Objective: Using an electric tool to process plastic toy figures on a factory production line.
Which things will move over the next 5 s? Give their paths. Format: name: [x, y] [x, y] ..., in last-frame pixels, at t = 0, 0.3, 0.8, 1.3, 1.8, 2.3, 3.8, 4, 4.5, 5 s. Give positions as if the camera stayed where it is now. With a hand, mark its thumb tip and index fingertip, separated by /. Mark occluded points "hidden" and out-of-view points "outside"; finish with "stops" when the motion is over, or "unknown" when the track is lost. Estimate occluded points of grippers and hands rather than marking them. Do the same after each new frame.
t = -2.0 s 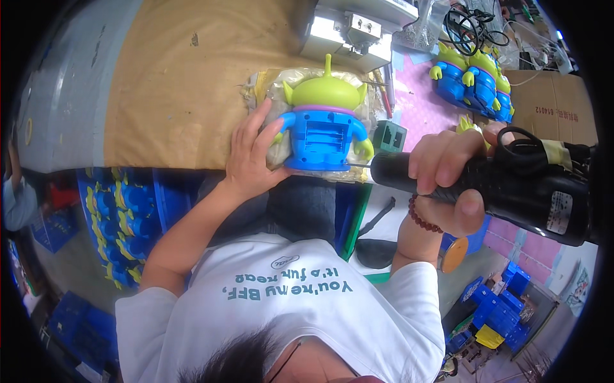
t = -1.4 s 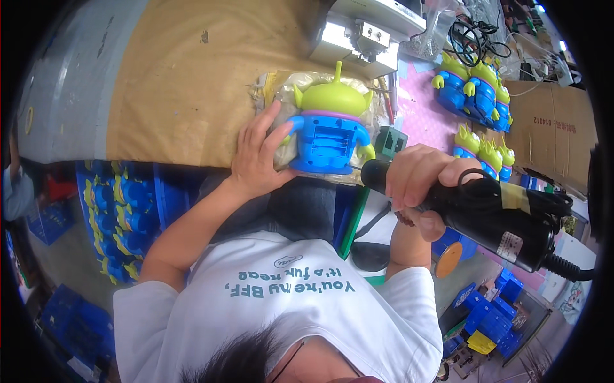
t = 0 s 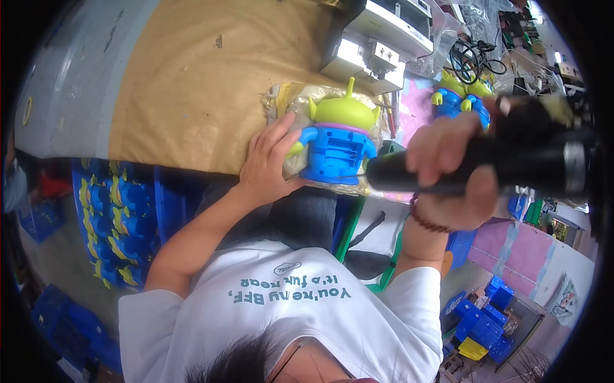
black electric screwdriver: [485, 165] [459, 206] [430, 233] [500, 183] [465, 188] [457, 181] [438, 177] [436, 176] [433, 177] [435, 182]
green and blue alien toy: [340, 139] [343, 140] [341, 141] [341, 140] [329, 133] [316, 119] [271, 91] [269, 95] [264, 81] outside
left hand: [309, 175]/[299, 132] [311, 175]/[303, 131] [311, 176]/[302, 133] [317, 145]/[298, 141] [294, 120]/[296, 138] [274, 109]/[284, 124] [228, 92]/[244, 102] [227, 93]/[244, 103] [222, 82]/[238, 90] outside/[257, 5]
right hand: [492, 182]/[482, 76] [395, 229]/[439, 141] [356, 240]/[383, 206] [515, 186]/[506, 145] [462, 186]/[460, 164] [450, 181]/[448, 160] [426, 178]/[426, 157] stops

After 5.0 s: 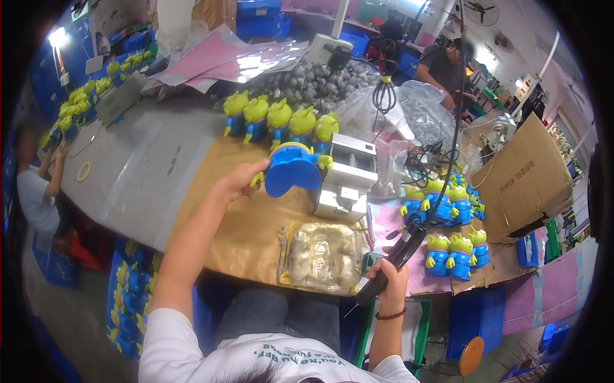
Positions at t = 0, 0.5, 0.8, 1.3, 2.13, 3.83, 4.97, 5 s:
black electric screwdriver: [393, 262] [397, 264] [397, 263] [396, 263] [395, 261] hidden [396, 225] [394, 226]
green and blue alien toy: [293, 169] [303, 157] [303, 159] [303, 162] [435, 121] [432, 115] [295, 219] [295, 221]
left hand: [267, 163]/[270, 173] [279, 149]/[280, 159] [281, 148]/[282, 160] [282, 147]/[286, 155] [399, 124]/[391, 135] [395, 114]/[393, 124] [270, 223]/[282, 220] [272, 227]/[284, 223]

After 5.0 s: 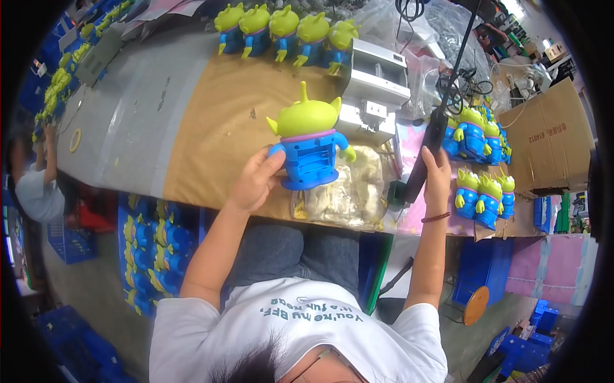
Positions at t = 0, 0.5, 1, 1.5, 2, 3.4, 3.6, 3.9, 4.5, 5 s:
green and blue alien toy: [308, 144] [336, 148] [340, 148] [343, 148] [345, 153] [79, 171] [82, 167] [81, 165] [79, 164] [84, 158]
left hand: [279, 153]/[294, 147] [316, 171]/[309, 148] [322, 178]/[314, 155] [324, 182]/[314, 165] [320, 179]/[316, 163] [90, 173]/[98, 166] [92, 169]/[100, 165] [93, 170]/[91, 179] [95, 171]/[87, 159] [96, 166]/[87, 155]
right hand: [426, 152]/[428, 146] [355, 159]/[360, 150] [355, 157]/[358, 151] [357, 158]/[358, 151] [359, 157]/[359, 152] [456, 185]/[454, 175] [458, 202]/[460, 193] [456, 204]/[458, 196] [458, 205]/[458, 199] [448, 202]/[447, 196]

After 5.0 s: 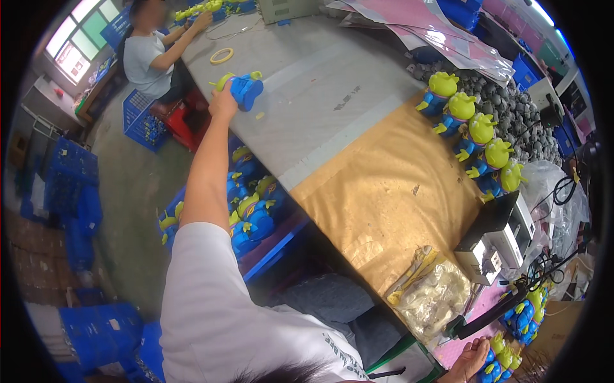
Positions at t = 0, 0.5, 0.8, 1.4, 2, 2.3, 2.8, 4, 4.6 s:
black electric screwdriver: [494, 312] [494, 312] [494, 312] [494, 312] [494, 312] [494, 312] [494, 312] [493, 306] [548, 308]
green and blue alien toy: [240, 90] [242, 95] [254, 75] stops
green and blue alien toy: [497, 362] [497, 362] [497, 362] [497, 362] [497, 362] [499, 361] [504, 367] [442, 297] [440, 296]
left hand: [230, 99]/[228, 82] [263, 100]/[259, 78] [357, 187]/[368, 162] [370, 199]/[382, 177] [370, 196]/[378, 175] [370, 195]/[378, 174] [375, 201]/[382, 177] [434, 324]/[441, 319] [433, 322]/[446, 319]
right hand: [479, 350]/[481, 344] [487, 340]/[487, 336] [494, 310]/[492, 308] [488, 276]/[490, 275] [503, 347]/[511, 345] [486, 373]/[503, 370] [488, 378]/[501, 372] [487, 308]/[485, 306] [542, 286]/[544, 285]

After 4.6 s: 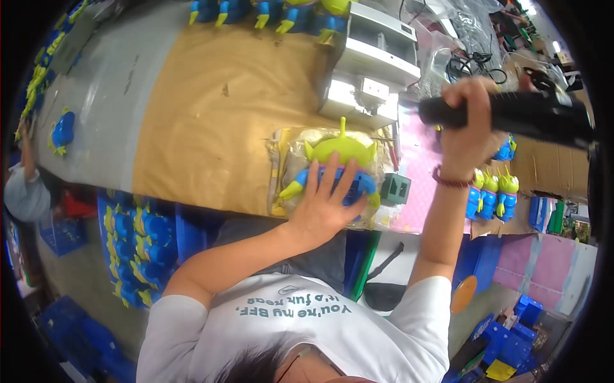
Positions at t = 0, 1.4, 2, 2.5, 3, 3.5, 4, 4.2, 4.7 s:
black electric screwdriver: [508, 115] [475, 176] [484, 161] [451, 173] [436, 190] [469, 59] [438, 87] [398, 135] [361, 160]
left hand: [351, 209]/[364, 196] [363, 187]/[363, 181] [346, 213]/[349, 161] [336, 207]/[347, 165] [340, 201]/[349, 167] [311, 207]/[291, 162] [305, 196]/[295, 163] stops
right hand: [472, 85]/[475, 83] [465, 182]/[510, 96] [470, 157]/[524, 90] [400, 174]/[441, 126] [373, 192]/[412, 152] [425, 52]/[452, 27] [404, 87]/[445, 29] [366, 144]/[434, 57] [329, 184]/[340, 174]

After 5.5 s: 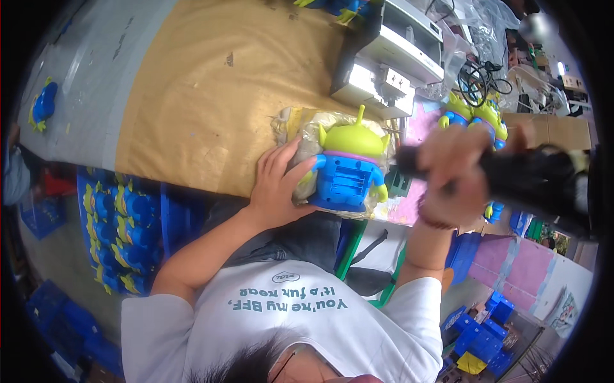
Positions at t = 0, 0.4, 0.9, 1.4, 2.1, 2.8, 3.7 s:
black electric screwdriver: [499, 177] [469, 52] [487, 213] [464, 253] [459, 43] [463, 244] [533, 229]
green and blue alien toy: [348, 168] [350, 169] [348, 167] [349, 169] [349, 169] [349, 167] [327, 110]
left hand: [317, 203]/[316, 159] [319, 202]/[315, 160] [317, 201]/[313, 159] [320, 203]/[316, 160] [321, 202]/[313, 159] [322, 202]/[316, 160] [275, 102]/[281, 104]
right hand: [459, 164]/[511, 115] [432, 44]/[440, 42] [442, 204]/[498, 143] [396, 242]/[447, 216] [418, 41]/[420, 44] [375, 238]/[453, 159] [538, 238]/[558, 189]

